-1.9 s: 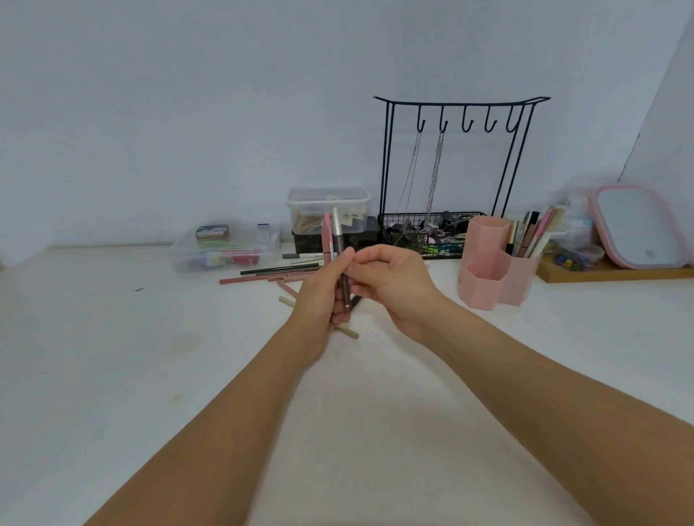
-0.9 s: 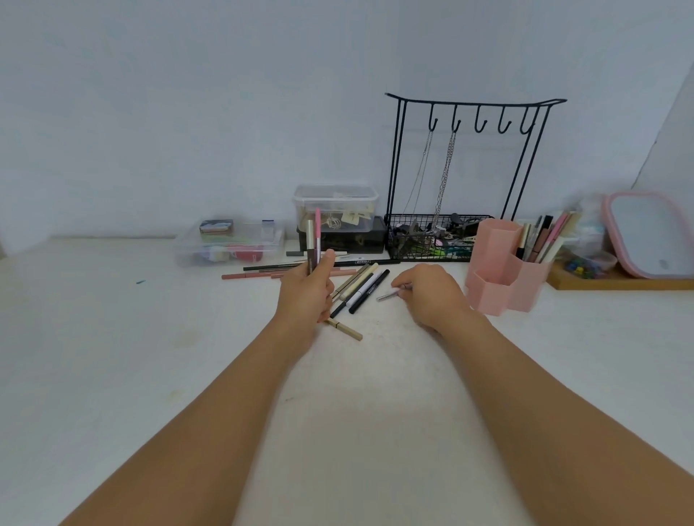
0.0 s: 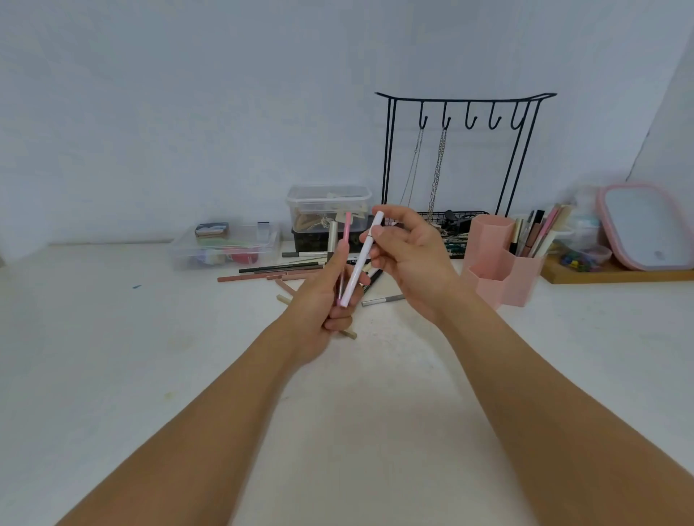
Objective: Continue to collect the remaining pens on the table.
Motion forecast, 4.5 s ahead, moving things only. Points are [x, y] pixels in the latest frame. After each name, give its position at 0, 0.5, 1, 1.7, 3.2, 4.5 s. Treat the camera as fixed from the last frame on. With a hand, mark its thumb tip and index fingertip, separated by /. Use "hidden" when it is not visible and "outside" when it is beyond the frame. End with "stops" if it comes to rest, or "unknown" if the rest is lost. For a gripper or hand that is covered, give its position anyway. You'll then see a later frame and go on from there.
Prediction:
bunch of assorted pens: [337, 258] [314, 259] [291, 257] [333, 267] [308, 259] [291, 252]
white pen: [361, 259] [322, 259] [294, 258] hidden hidden hidden
silver-gray pen: [388, 298] [388, 298] [400, 301] [341, 273] hidden hidden
pale lilac pen: [354, 289] [354, 289] [354, 289] hidden [357, 265] [300, 253]
black pen: [370, 283] [370, 283] [370, 283] hidden [364, 260] [387, 261]
left hand: [351, 242]/[368, 285] [339, 250]/[336, 275] [321, 257]/[299, 280] [370, 288]/[350, 294] [336, 245]/[337, 277] [313, 243]/[311, 266]
right hand: [374, 234]/[372, 214] [386, 257]/[382, 236] [411, 300]/[404, 300] [342, 270]/[339, 274] [355, 247]/[356, 251] [385, 268]/[381, 257]

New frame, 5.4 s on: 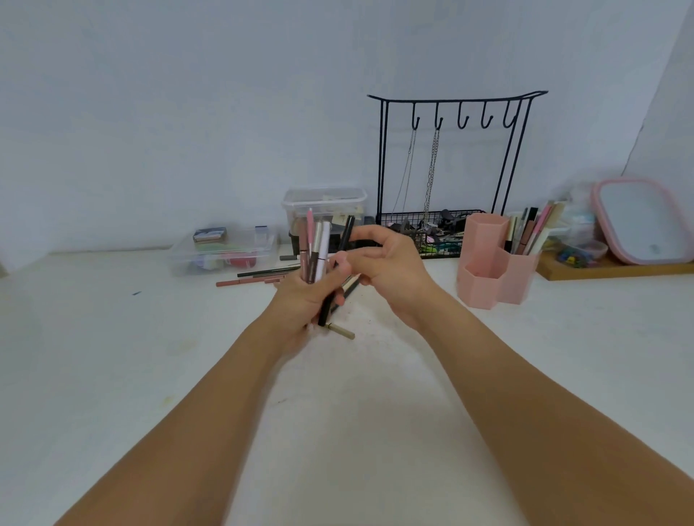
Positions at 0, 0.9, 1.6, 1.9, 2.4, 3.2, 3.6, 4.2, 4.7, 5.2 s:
bunch of assorted pens: [314, 266] [273, 264] [316, 266] [327, 274] [254, 260] [289, 265] [318, 271] [252, 258] [258, 266] [277, 265]
black pen: [336, 270] [279, 264] [323, 266] [329, 277] hidden hidden hidden hidden hidden hidden
dark navy pen: [349, 292] [351, 306] [335, 264] [332, 278] [258, 260] [292, 267] [322, 269] hidden hidden hidden
cream pen: [343, 290] [343, 290] [345, 289] [345, 289] [347, 289] [364, 266] [335, 269] [295, 268] [264, 267] [288, 263]
slim silver pen: [335, 289] [335, 289] [335, 289] [335, 289] [335, 289] [335, 289] [335, 289] [335, 289] [345, 302] [349, 261]
left hand: [353, 259]/[350, 281] [303, 249]/[299, 277] [360, 281]/[341, 283] [358, 281]/[346, 290] [287, 252]/[273, 275] [324, 249]/[306, 281] [360, 288]/[345, 287] [281, 245]/[276, 273] [291, 255]/[280, 282] [325, 257]/[309, 277]
right hand: [340, 261]/[344, 242] [356, 303]/[349, 303] [344, 247]/[344, 250] [338, 259]/[336, 257] [354, 295]/[346, 271] [363, 244]/[357, 245] [341, 250]/[337, 245] [350, 293]/[338, 274] [351, 293]/[348, 294] [353, 248]/[350, 254]

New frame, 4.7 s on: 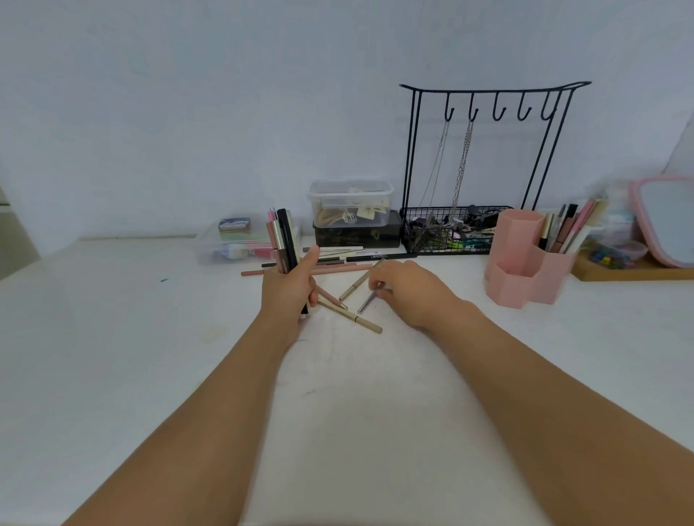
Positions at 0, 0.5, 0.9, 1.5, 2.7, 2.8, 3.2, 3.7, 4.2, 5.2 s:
bunch of assorted pens: [286, 257] [307, 256] [338, 262] [273, 251] [302, 254] [307, 254] [280, 254] [278, 253] [276, 254] [287, 253]
cream pen: [293, 258] [318, 254] hidden hidden hidden hidden hidden hidden hidden hidden
slim silver pen: [372, 296] [381, 254] [352, 258] [284, 242] [313, 243] [309, 243] [297, 242] [284, 240] [283, 241] [299, 247]
rose-brown pen: [324, 294] [324, 294] [324, 294] [324, 294] [349, 224] [322, 234] [274, 244] [267, 236] [267, 244] [291, 244]
ivory pen: [340, 249] [340, 249] [340, 249] [340, 249] [340, 249] [340, 249] [340, 249] [334, 259] [328, 267] [360, 271]
gold pen with dark bands: [343, 312] [343, 312] [343, 312] [332, 295] [378, 311] stops
dark brown pen: hidden hidden hidden hidden hidden hidden hidden hidden [301, 262] [365, 265]
left hand: [319, 247]/[308, 273] [356, 249]/[338, 269] [372, 281]/[361, 282] [303, 242]/[296, 263] [350, 243]/[338, 259] [359, 247]/[344, 261] [308, 243]/[308, 263] [301, 243]/[300, 255] [301, 242]/[300, 261] [312, 245]/[309, 266]
right hand: [377, 287]/[373, 288] [383, 241]/[380, 247] [352, 253]/[350, 260] [336, 283]/[362, 312] [357, 258]/[348, 264] [341, 271]/[332, 273] [348, 260]/[347, 260] [306, 257]/[324, 251] [337, 264]/[336, 268] [369, 266]/[365, 269]

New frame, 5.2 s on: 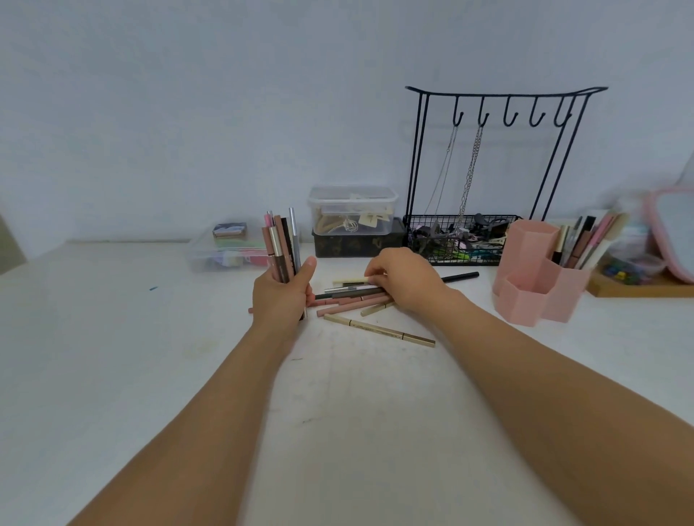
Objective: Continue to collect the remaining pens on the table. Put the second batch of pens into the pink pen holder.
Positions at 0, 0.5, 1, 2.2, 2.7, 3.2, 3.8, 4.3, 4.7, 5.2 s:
bunch of assorted pens: [284, 262] [304, 266] [311, 268] [310, 271] [325, 283] [362, 267] [507, 290] [539, 226] [583, 148] [522, 207]
slim silver pen: [296, 258] [318, 261] [322, 265] hidden hidden hidden hidden hidden hidden hidden
rose-brown pen: [286, 258] [305, 259] hidden hidden hidden hidden hidden hidden hidden hidden
ivory pen: [361, 282] [340, 259] [328, 276] [318, 263] [351, 257] [381, 251] hidden hidden hidden hidden
long black pen: [452, 278] [452, 278] hidden [359, 249] [338, 290] [375, 266] [527, 299] hidden hidden hidden
left hand: [311, 255]/[307, 277] [353, 271]/[333, 282] [347, 275]/[336, 282] [362, 269]/[324, 296] [368, 296]/[356, 285] [373, 282]/[374, 282] [408, 311]/[402, 291] [401, 307]/[400, 297] stops
right hand: [371, 277]/[367, 280] [342, 259]/[341, 254] [351, 259]/[345, 249] [354, 246]/[352, 231] [329, 290]/[341, 275] [327, 271]/[340, 285] [475, 277]/[481, 294] [522, 240]/[534, 238] [542, 136]/[545, 145] [496, 221]/[519, 218]

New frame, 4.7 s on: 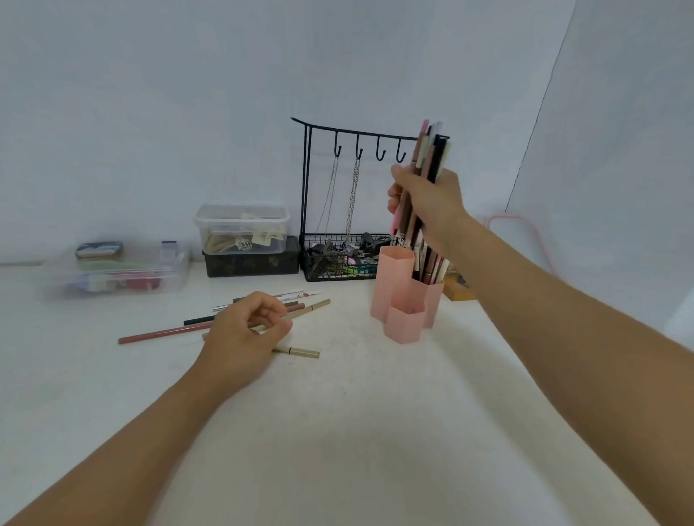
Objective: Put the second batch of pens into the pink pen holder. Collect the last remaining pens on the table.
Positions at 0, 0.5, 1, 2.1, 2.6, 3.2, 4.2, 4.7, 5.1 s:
bunch of assorted pens: [421, 187] [388, 230] [388, 237] [386, 247] stops
gold pen with dark bands: [284, 349] [284, 349] [284, 349] [267, 344] [262, 281] [190, 284] [220, 281] [196, 281] [172, 281]
gold pen with dark bands: [304, 310] [304, 310] [304, 310] [304, 310] [304, 310] [304, 310] [208, 295] [176, 289] [175, 284]
left hand: [287, 322]/[286, 316] [287, 321]/[285, 316] [286, 320]/[284, 315] [218, 299]/[218, 304] [257, 276]/[277, 282] [197, 287]/[221, 287] [248, 275]/[255, 293] [212, 267]/[213, 309] [183, 266]/[200, 302]
right hand: [395, 174]/[398, 181] [372, 241]/[387, 239] [364, 248]/[378, 226] [270, 346]/[274, 348] [264, 291]/[251, 292] [319, 302]/[313, 282] [234, 320]/[228, 324] [262, 323]/[254, 314] [287, 322]/[281, 323]

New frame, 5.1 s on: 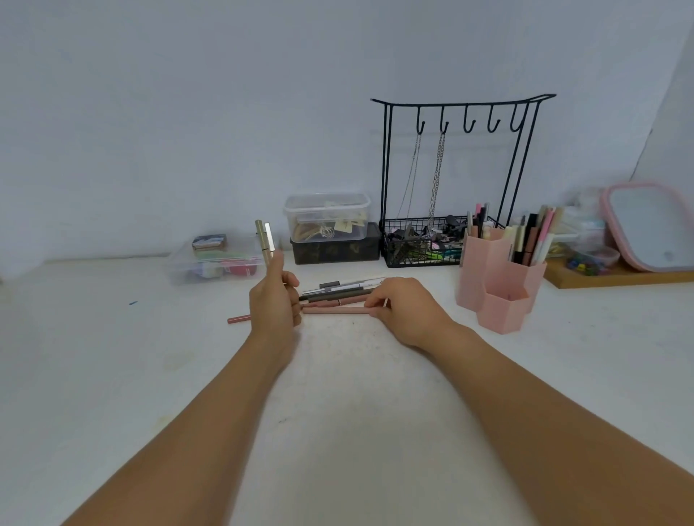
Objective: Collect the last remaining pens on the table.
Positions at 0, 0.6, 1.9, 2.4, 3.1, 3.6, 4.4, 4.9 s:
gold pen with dark bands: [269, 266] [296, 269] [273, 275] [281, 274] [291, 273] [241, 272] [274, 277] [287, 272]
gold pen with dark bands: [275, 266] [303, 268] [279, 272] [288, 273] [292, 272] hidden hidden hidden
light pink pen: [345, 310] [342, 261] [278, 273] [293, 273] [301, 273] hidden hidden hidden
dusty pink pen with dark band: [339, 303] [339, 303] [339, 303] [346, 304] [307, 271] [241, 271] [275, 277] [294, 275]
long coral pencil: [244, 319] [244, 319] [244, 319] [244, 319] [244, 319] [286, 306] [339, 272] [324, 260]
left hand: [277, 252]/[293, 285] [339, 267]/[333, 273] [293, 262]/[301, 287] [312, 262]/[321, 287] [335, 272]/[322, 288] [256, 257]/[270, 277] [292, 262]/[299, 292] [337, 258]/[327, 287]
right hand: [372, 307]/[366, 308] [339, 293]/[334, 294] [383, 302]/[380, 301] [382, 300]/[380, 303] [317, 312]/[317, 314] [320, 313]/[306, 295] [374, 291]/[369, 296] [331, 298]/[328, 301]

